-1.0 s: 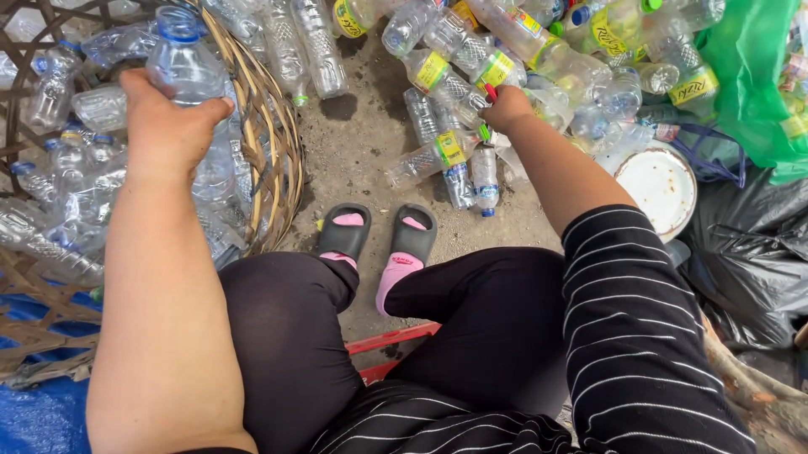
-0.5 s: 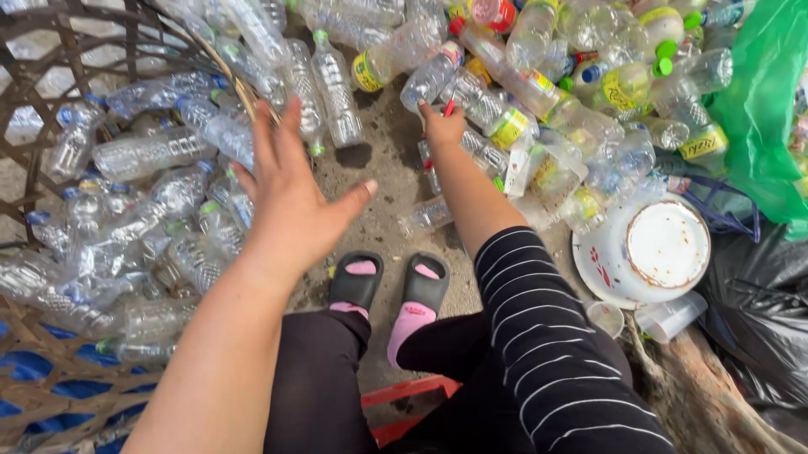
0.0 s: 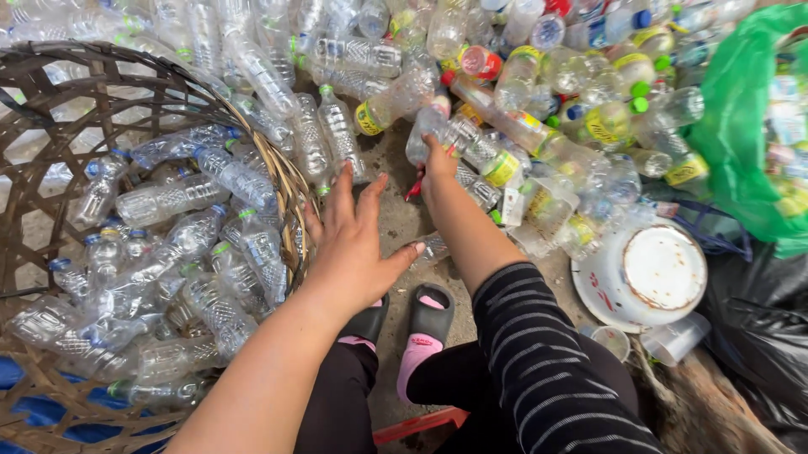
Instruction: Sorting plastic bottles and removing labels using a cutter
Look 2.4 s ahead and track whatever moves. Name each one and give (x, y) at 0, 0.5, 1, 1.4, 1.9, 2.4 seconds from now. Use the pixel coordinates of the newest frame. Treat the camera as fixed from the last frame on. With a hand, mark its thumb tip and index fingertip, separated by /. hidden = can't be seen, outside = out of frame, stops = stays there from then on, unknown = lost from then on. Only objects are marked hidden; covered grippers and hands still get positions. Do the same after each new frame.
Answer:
clear bottle with colorful purple label: (427, 132) (487, 194) (497, 275) (498, 323) (506, 325) (508, 318)
red cutter: (425, 177) (487, 280) (519, 354) (523, 376) (520, 373) (523, 381)
left hand: (417, 250)/(380, 176) (449, 196)/(417, 178) (502, 280)/(469, 221) (497, 324)/(478, 265) (504, 327)/(490, 270) (492, 324)/(490, 265)
right hand: (429, 136)/(429, 149) (485, 232)/(499, 232) (559, 329)/(534, 302) (557, 343)/(547, 309) (554, 342)/(546, 303) (557, 354)/(547, 309)

